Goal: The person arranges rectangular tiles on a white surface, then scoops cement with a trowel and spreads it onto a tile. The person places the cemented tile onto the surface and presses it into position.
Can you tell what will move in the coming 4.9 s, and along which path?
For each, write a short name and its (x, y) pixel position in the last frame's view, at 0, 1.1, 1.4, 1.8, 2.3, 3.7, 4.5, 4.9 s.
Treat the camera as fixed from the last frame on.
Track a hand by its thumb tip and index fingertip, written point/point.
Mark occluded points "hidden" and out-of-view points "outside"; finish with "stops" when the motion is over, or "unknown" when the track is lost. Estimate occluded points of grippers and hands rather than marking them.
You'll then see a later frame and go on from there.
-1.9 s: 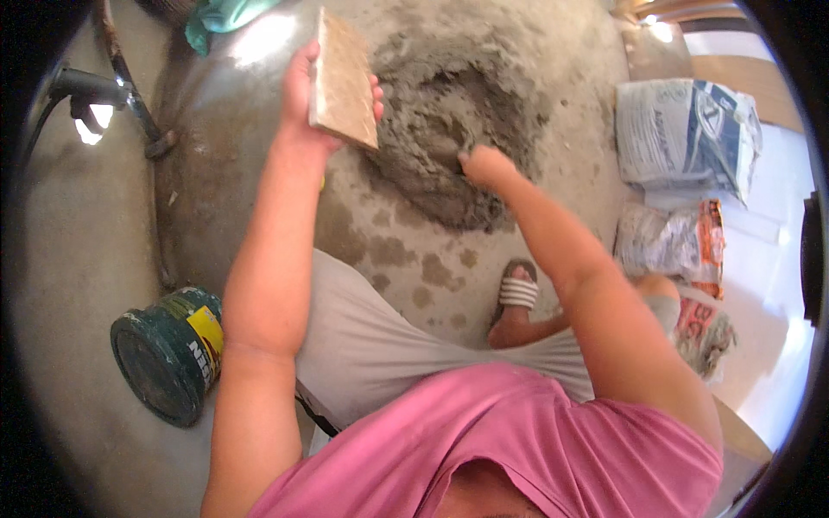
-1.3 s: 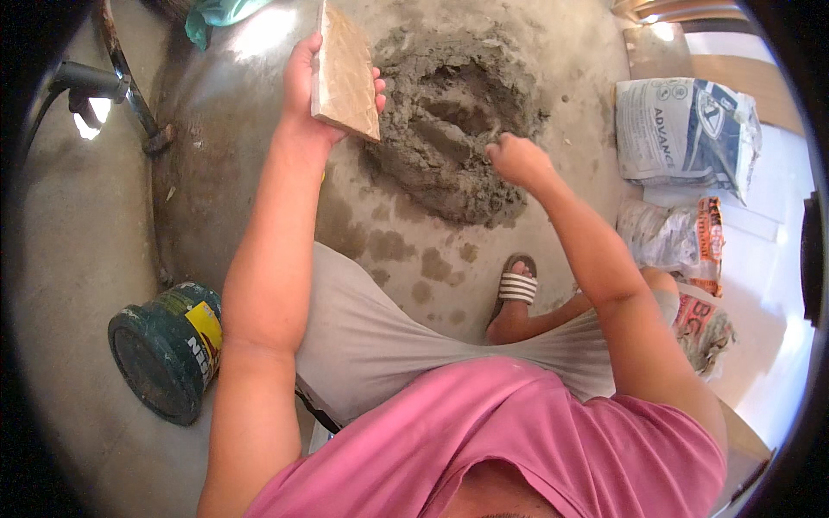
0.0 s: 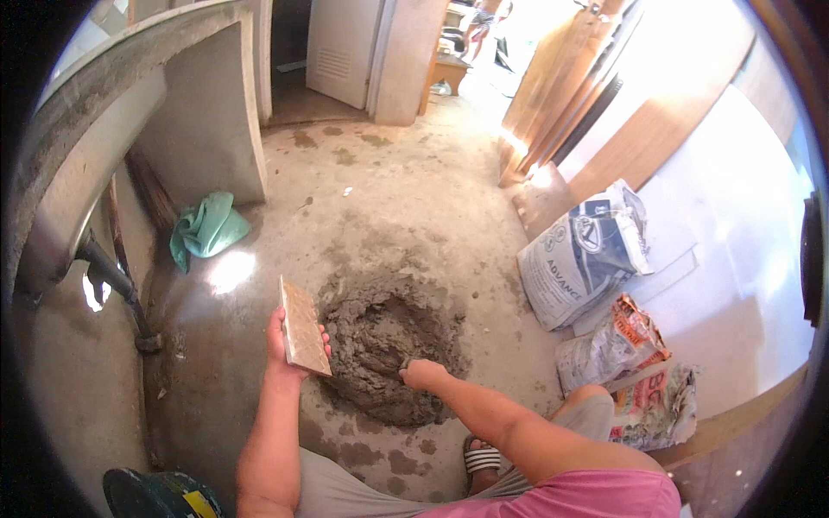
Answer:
pointed metal trowel: (394, 359) (407, 383) (406, 366) (419, 354) (391, 346) (389, 359) (413, 337) (420, 353)
right hand: (401, 378)/(414, 379) (416, 393)/(430, 390) (422, 375)/(436, 371) (419, 368)/(429, 383) (392, 362)/(406, 370) (419, 372)/(420, 369) (437, 385)/(440, 369) (435, 375)/(439, 363)

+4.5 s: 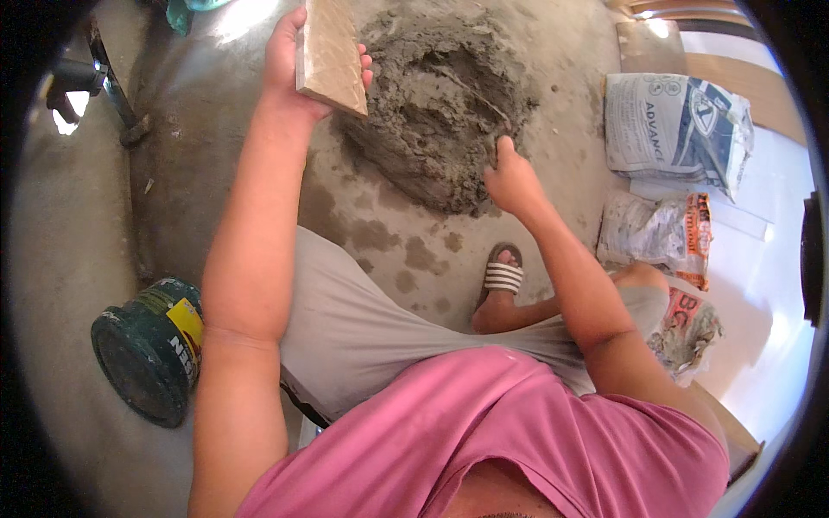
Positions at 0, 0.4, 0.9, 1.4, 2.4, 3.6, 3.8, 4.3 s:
rectangular beige tile: (330, 56) (347, 49) (335, 47) (343, 54) (514, 71) (458, 48) (445, 45) (440, 33)
pointed metal trowel: (479, 101) (476, 125) (491, 125) (441, 148) (532, 28) (539, 11) (502, 34) (489, 30)
left hand: (299, 14)/(354, 23) (320, 11)/(370, 25) (302, 15)/(354, 18) (307, 20)/(364, 23) (475, 9)/(556, 18) (413, 6)/(481, 15) (399, 5)/(467, 10) (386, 6)/outside
right hand: (493, 169)/(500, 152) (487, 156)/(495, 144) (495, 145)/(505, 141) (452, 159)/(452, 167) (508, 106)/(523, 87) (581, 98)/(582, 66) (549, 119)/(552, 83) (547, 116)/(552, 75)

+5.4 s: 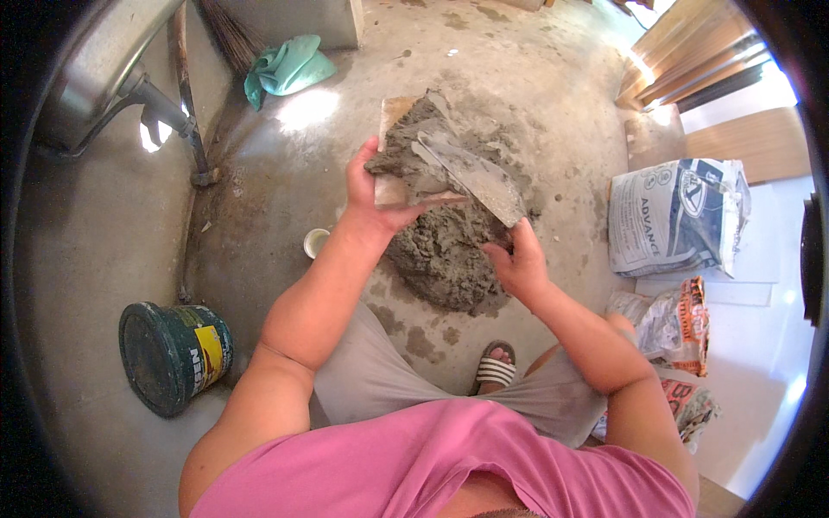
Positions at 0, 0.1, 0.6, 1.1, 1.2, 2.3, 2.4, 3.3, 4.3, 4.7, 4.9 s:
rectangular beige tile: (418, 150) (411, 147) (443, 181) (431, 201) (430, 199) (367, 145) (364, 143) (372, 158) (434, 281) (382, 242) (340, 198)
pointed metal trowel: (477, 179) (480, 178) (516, 95) (483, 139) (485, 144) (425, 197) (423, 194) (442, 193) (494, 239) (502, 216) (482, 215)
left hand: (370, 134)/(427, 122) (363, 131)/(419, 119) (400, 153)/(467, 154) (397, 162)/(461, 164) (394, 158)/(459, 161) (321, 139)/(375, 118) (317, 138)/(373, 116) (328, 152)/(376, 135) (403, 245)/(453, 269) (324, 205)/(401, 211) (289, 178)/(361, 168)
right hand: (489, 246)/(501, 230) (503, 247)/(513, 229) (509, 185)/(521, 168) (482, 212)/(485, 181) (485, 212)/(489, 182) (478, 249)/(483, 226) (483, 242)/(487, 221) (521, 215)/(519, 192) (542, 222)/(556, 238) (540, 223)/(548, 222) (515, 227)/(519, 227)

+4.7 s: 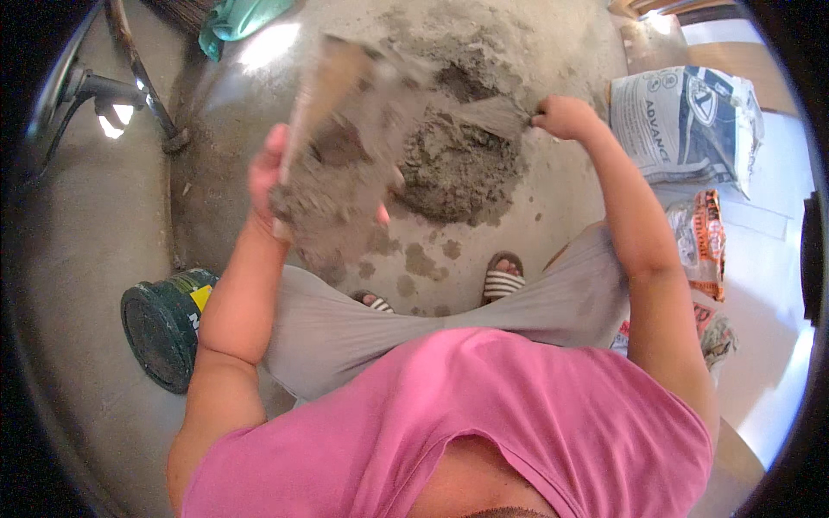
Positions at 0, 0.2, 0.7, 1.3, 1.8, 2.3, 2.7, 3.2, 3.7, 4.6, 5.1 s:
rectangular beige tile: (347, 149) (297, 112) (290, 111) (355, 120) (405, 133) (386, 112) (377, 97) (376, 98) (343, 69) (359, 63) (374, 71)
pointed metal trowel: (494, 117) (472, 118) (465, 143) (492, 48) (463, 53) (503, 46) (489, 94) (428, 108) (437, 128) (440, 62) (453, 42)
left hand: (275, 121)/(366, 111) (235, 106)/(316, 77) (236, 106)/(301, 73) (310, 97)/(383, 86) (350, 85)/(434, 80) (329, 84)/(414, 77) (329, 72)/(403, 65) (335, 75)/(389, 69) (303, 65)/(348, 37) (311, 57)/(363, 30) (322, 60)/(384, 41)
right hand: (537, 122)/(546, 121) (510, 128)/(514, 128) (504, 155)/(505, 150) (552, 103)/(549, 84) (480, 91)/(486, 65) (535, 84)/(540, 66) (548, 86)/(531, 79) (510, 121)/(490, 123) (523, 137)/(511, 120) (527, 86)/(526, 63) (548, 77)/(545, 50)

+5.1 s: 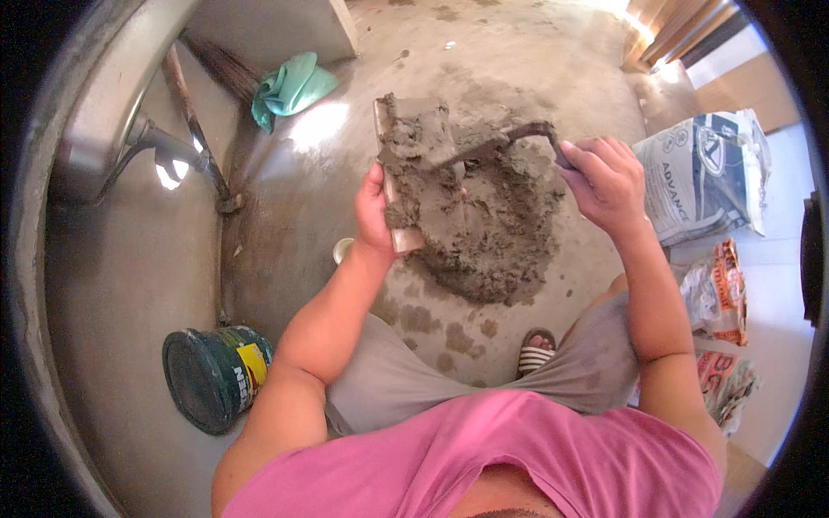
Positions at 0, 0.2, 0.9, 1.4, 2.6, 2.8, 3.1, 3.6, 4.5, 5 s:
rectangular beige tile: (420, 172) (416, 170) (421, 182) (423, 202) (447, 298) (448, 291) (438, 232) (418, 143) (492, 242) (453, 216)
pointed metal trowel: (486, 146) (475, 164) (482, 146) (494, 137) (512, 241) (510, 187) (551, 98) (521, 124) (517, 95) (518, 87)
left hand: (376, 161)/(427, 143) (370, 157)/(422, 140) (374, 165)/(430, 152) (387, 178)/(443, 168) (440, 269)/(460, 285) (436, 278)/(462, 286) (405, 246)/(450, 213) (458, 188)/(438, 138) (437, 199)/(503, 204) (407, 189)/(467, 183)
right hand: (567, 171)/(562, 148) (561, 177)/(552, 154) (564, 167)/(557, 148) (581, 155)/(573, 136) (548, 168)/(542, 161) (553, 125)/(535, 114) (580, 146)/(582, 149) (506, 168)/(485, 172) (514, 163)/(518, 149) (517, 144)/(520, 140)

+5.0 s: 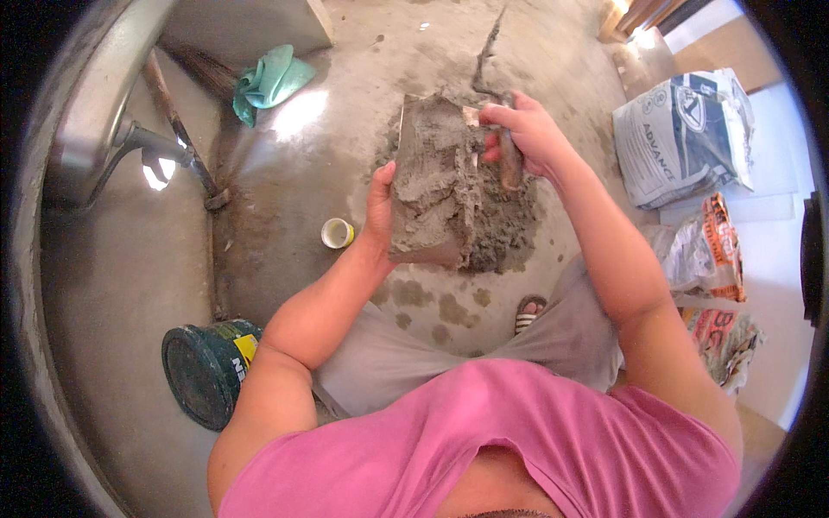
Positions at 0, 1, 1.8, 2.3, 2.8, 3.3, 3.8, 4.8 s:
rectangular beige tile: (433, 181) (368, 146) (391, 157) (395, 171) (390, 182) (398, 175) (376, 152) (378, 153)
pointed metal trowel: (487, 54) (427, 156) (434, 122) (452, 110) (480, 131) (463, 140) (463, 168) (453, 130)
left hand: (385, 157)/(444, 148) (320, 137)/(372, 110) (341, 143)/(405, 124) (343, 151)/(414, 141) (335, 163)/(410, 149) (348, 152)/(414, 141) (328, 147)/(372, 124) (323, 147)/(382, 122)
right hand: (490, 107)/(494, 104) (524, 158)/(511, 130) (529, 137)/(515, 109) (540, 131)/(530, 106) (547, 145)/(538, 130) (536, 150)/(522, 151) (537, 175)/(528, 152) (528, 149)/(522, 123)

